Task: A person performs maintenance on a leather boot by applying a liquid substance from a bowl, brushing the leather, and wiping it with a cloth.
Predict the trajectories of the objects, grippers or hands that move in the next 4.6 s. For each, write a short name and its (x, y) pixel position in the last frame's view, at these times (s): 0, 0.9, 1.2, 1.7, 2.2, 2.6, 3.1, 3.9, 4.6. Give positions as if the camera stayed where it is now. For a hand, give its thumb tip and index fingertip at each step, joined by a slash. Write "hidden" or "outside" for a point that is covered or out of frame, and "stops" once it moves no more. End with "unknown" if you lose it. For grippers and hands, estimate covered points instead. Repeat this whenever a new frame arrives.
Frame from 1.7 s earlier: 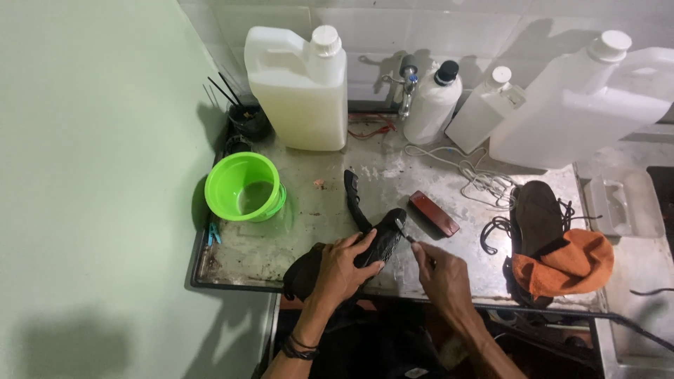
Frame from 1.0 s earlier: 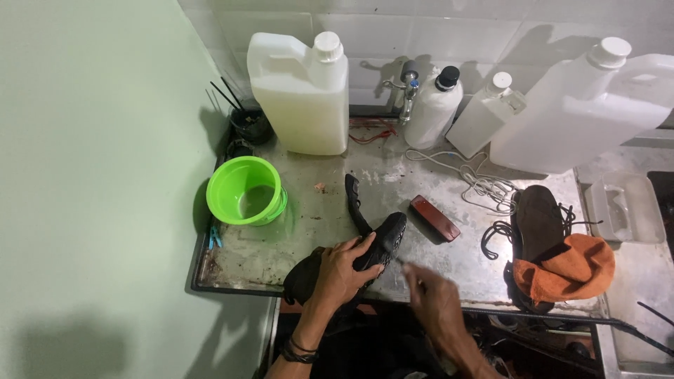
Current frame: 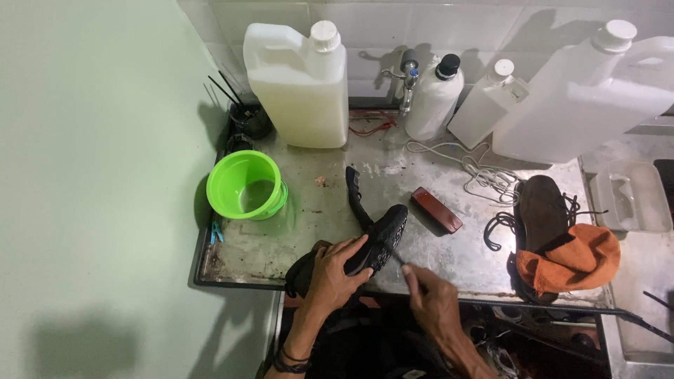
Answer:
small black toothbrush: (400, 260) (404, 245) (404, 247) (405, 240) (405, 242) (402, 244) (404, 239) (413, 226) (421, 228)
right hand: (405, 274)/(406, 267) (415, 258)/(414, 263) (414, 259)/(413, 263) (422, 247)/(422, 266) (421, 249)/(424, 269) (415, 251)/(413, 262) (414, 246)/(420, 268) (423, 231)/(420, 240) (426, 234)/(423, 239)

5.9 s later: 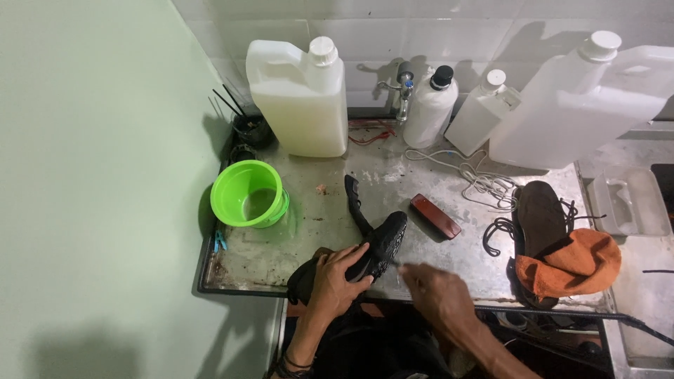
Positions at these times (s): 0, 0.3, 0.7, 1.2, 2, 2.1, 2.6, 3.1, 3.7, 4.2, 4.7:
small black toothbrush: (394, 264) (391, 263) (400, 254) (398, 258) (396, 247) (416, 232) (399, 242) (397, 256) (388, 261) (397, 255) (411, 237)
right hand: (403, 270)/(403, 273) (404, 270)/(404, 270) (411, 265)/(409, 262) (410, 268)/(408, 267) (407, 255)/(408, 259) (425, 235)/(425, 245) (408, 247)/(409, 254) (404, 262)/(401, 264) (397, 272)/(397, 272) (406, 258)/(403, 263) (420, 244)/(421, 253)

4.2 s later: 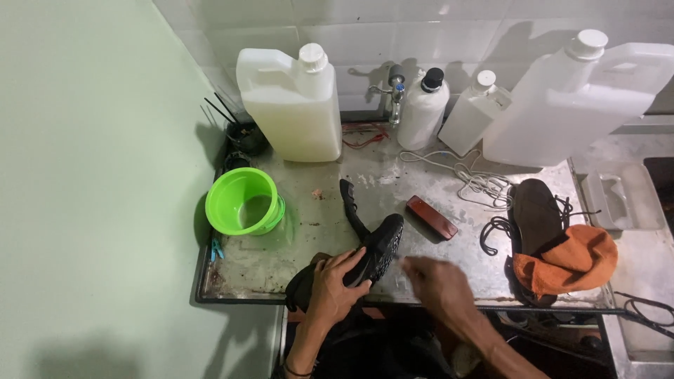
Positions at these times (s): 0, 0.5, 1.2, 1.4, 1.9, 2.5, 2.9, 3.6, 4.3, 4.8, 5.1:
small black toothbrush: (395, 259) (409, 241) (405, 248) (406, 256) (414, 278) (423, 280) (419, 286) hidden hidden hidden (405, 208)
orange cloth: (568, 261) (568, 261) (568, 261) (568, 261) (568, 261) (568, 261) (568, 261) (563, 259) (410, 286) (410, 288) (406, 258)
left hand: (370, 283)/(365, 249) (370, 282)/(366, 248) (371, 280)/(366, 246) (371, 287)/(362, 259) (379, 298)/(377, 275) (385, 299)/(383, 278) (385, 302)/(384, 282) (380, 293)/(377, 272) (375, 291)/(372, 272) (376, 292)/(374, 269) (371, 290)/(367, 267)
right hand: (405, 262)/(402, 267) (418, 247)/(419, 256) (409, 255)/(406, 262) (410, 264)/(410, 271) (423, 287)/(416, 291) (433, 291)/(428, 291) (431, 300)/(426, 298) (556, 257)/(590, 272) (390, 273)/(389, 273) (397, 265)/(395, 275) (394, 219)/(414, 237)

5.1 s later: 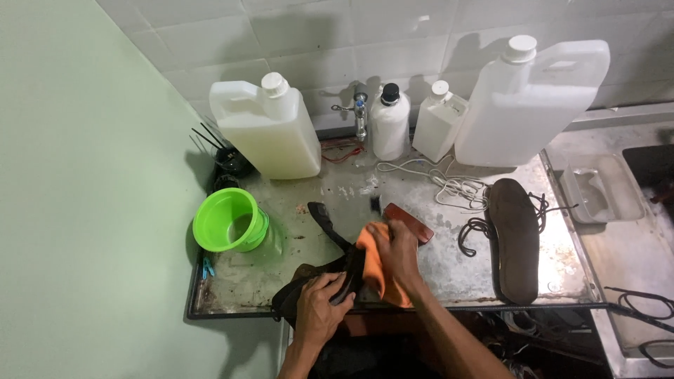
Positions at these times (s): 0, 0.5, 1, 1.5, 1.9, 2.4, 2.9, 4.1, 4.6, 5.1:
small black toothbrush: (379, 215) (354, 285) hidden hidden hidden (379, 293) (357, 297) (343, 314) (341, 316) (360, 297)
orange cloth: (383, 263) (370, 288) (366, 313) (363, 299) (478, 258) (531, 258) stops
left hand: (352, 296)/(347, 274) (348, 295)/(352, 286) (349, 293)/(343, 272) (347, 293)/(345, 275) (347, 284)/(339, 267) (330, 316)/(321, 289) (329, 320)/(318, 291) (335, 315)/(321, 291) stops
right hand: (369, 226)/(390, 242) (353, 275)/(351, 269) (365, 285)/(364, 282) (378, 276)/(374, 282) (509, 242)/(515, 244) (390, 304)/(385, 305) (368, 308)/(366, 303) (352, 327)/(354, 329) (350, 327)/(363, 341) (366, 306)/(359, 298)

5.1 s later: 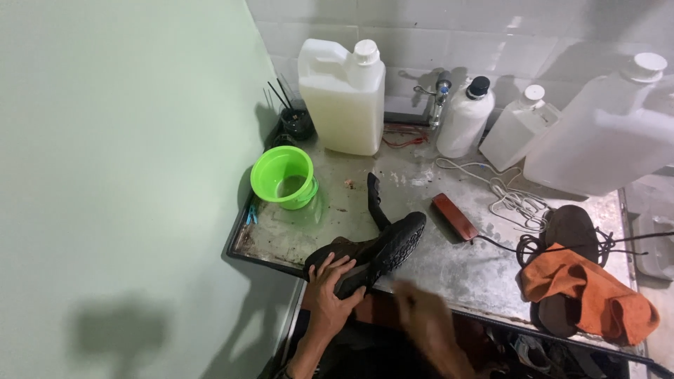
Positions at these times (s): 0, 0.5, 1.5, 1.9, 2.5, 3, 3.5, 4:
small black toothbrush: (392, 280) (393, 273) (374, 288) (395, 273) (393, 271) (396, 267) (384, 288) (381, 286)
right hand: (397, 290)/(390, 281) (402, 284)/(398, 284) (380, 297)/(391, 319) (402, 285)/(399, 280) (398, 283)/(399, 280) (402, 278)/(399, 277) (387, 290)/(386, 287) (386, 297)/(390, 310)

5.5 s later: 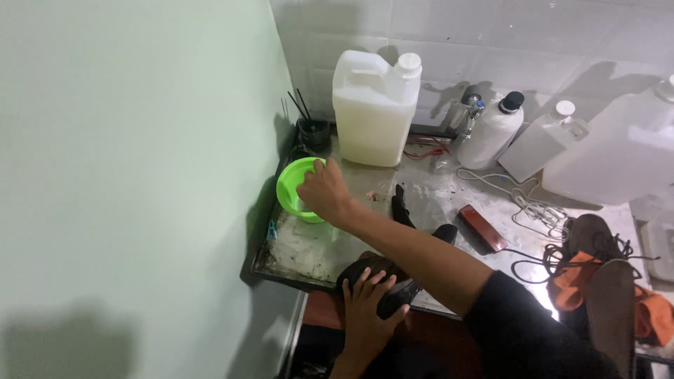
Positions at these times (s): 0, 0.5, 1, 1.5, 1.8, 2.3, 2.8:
small black toothbrush: hidden hidden (332, 179) (432, 293) (426, 303) (427, 301) (434, 289)
right hand: (311, 191)/(314, 199) (330, 201)/(334, 195) (344, 179)/(345, 180) (442, 301)/(436, 314) (437, 312)/(436, 330) (435, 310)/(430, 322) (438, 304)/(433, 304)

